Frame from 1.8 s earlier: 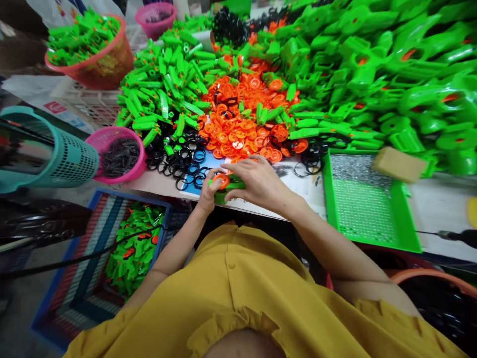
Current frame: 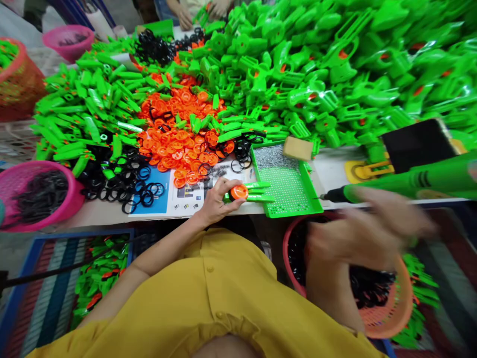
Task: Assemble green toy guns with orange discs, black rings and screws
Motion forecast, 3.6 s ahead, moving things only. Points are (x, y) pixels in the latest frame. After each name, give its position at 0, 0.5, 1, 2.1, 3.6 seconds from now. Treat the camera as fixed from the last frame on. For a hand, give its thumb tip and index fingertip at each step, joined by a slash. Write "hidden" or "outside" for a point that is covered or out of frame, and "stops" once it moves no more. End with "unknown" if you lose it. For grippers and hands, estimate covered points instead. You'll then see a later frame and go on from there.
green toy gun with orange disc: (244, 193) (234, 200) (238, 201) (233, 201) (236, 204)
green electric screwdriver: (421, 182) (409, 200) (359, 204) (350, 177) (367, 199)
left hand: (244, 199)/(242, 184) (233, 207)/(229, 192) (238, 210)/(233, 193) (233, 207)/(230, 192) (235, 212)/(231, 194)

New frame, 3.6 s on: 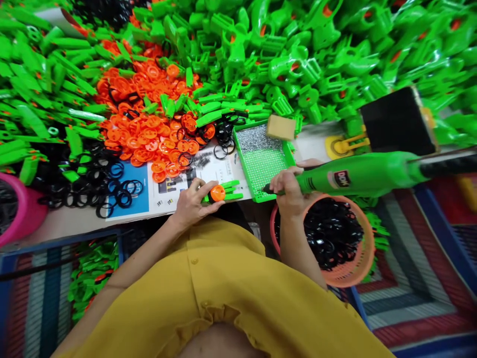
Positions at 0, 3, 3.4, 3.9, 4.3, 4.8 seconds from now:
green toy gun with orange disc: (222, 193) (182, 199) (137, 231) hidden hidden hidden
green electric screwdriver: (350, 175) (329, 185) hidden hidden hidden hidden
left hand: (222, 201)/(216, 182) (146, 190)/(176, 180) (125, 239)/(130, 215) (71, 281)/(65, 285) (45, 263)/(66, 272) outside/(11, 245)

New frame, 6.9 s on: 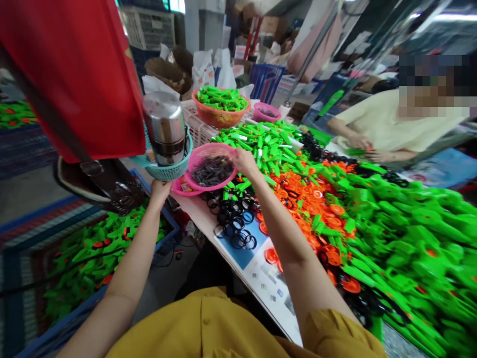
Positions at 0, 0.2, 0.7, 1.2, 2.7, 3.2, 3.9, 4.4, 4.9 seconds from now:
pink basket of black springs: (212, 167) (234, 166) (254, 170) (261, 191) (285, 218) (282, 218) (273, 217) (275, 224) (292, 240)
left hand: (172, 178)/(174, 182) (171, 181)/(174, 182) (197, 182)/(203, 178) (212, 175)/(211, 176) (196, 183)/(193, 180) unknown
right hand: (233, 155)/(232, 157) (256, 156)/(254, 156) (278, 165)/(274, 163) (288, 181)/(281, 179) (299, 204)/(300, 206) (299, 206)/(300, 203) (291, 204)/(287, 197) (301, 209)/(293, 203) (321, 225)/(311, 219)

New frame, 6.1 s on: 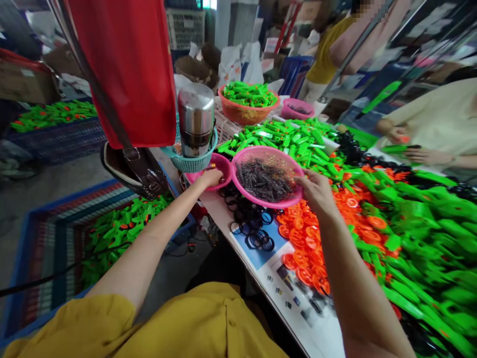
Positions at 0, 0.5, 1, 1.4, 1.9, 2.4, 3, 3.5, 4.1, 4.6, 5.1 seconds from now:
pink basket of black springs: (268, 177) (242, 174) (223, 171) (211, 170) stops
candy in yellow wrapper: hidden (206, 191) (194, 205) (199, 206) (214, 241) (220, 248) (210, 251) (207, 259) (206, 265) (210, 265) (210, 268)
left hand: (227, 182)/(224, 180) (206, 193)/(213, 188) (196, 206)/(196, 199) (200, 207)/(200, 202) (215, 237)/(214, 230) (219, 237)/(215, 241) (211, 255)/(207, 253) (209, 260)/(206, 258) (209, 255)/(211, 254) (211, 260)/(209, 259) (212, 261)/(208, 261)

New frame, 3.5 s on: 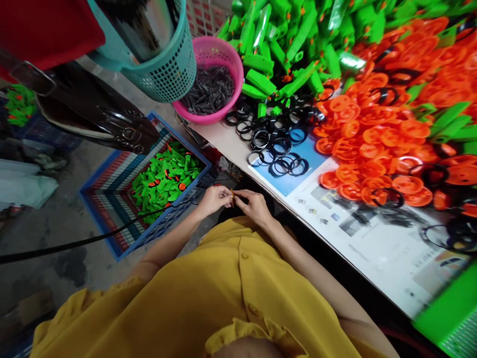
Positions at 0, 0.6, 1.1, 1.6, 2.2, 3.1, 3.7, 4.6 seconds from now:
left hand: (235, 198)/(232, 197) (233, 195)/(236, 193) (237, 198)/(235, 197) (237, 200)/(234, 199) (223, 193)/(228, 193) (231, 198)/(228, 193) (234, 200)/(231, 195) (223, 203)/(222, 198)
right hand: (234, 197)/(229, 194) (231, 200)/(233, 203) (235, 196)/(235, 197) (232, 197)/(236, 199) (231, 194)/(233, 198) (228, 200)/(228, 191) (231, 197)/(240, 187) (233, 198)/(243, 189)

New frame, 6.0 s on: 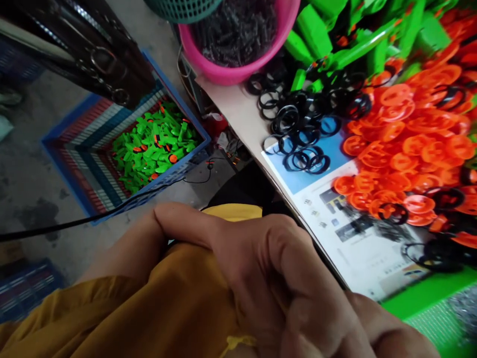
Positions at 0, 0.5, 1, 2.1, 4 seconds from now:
stainless steel thermos: outside outside outside outside (248, 192)
left hand: outside (256, 287)/(283, 299) (238, 209)/(238, 204) (224, 140)/(226, 143) (239, 206)/(241, 171)

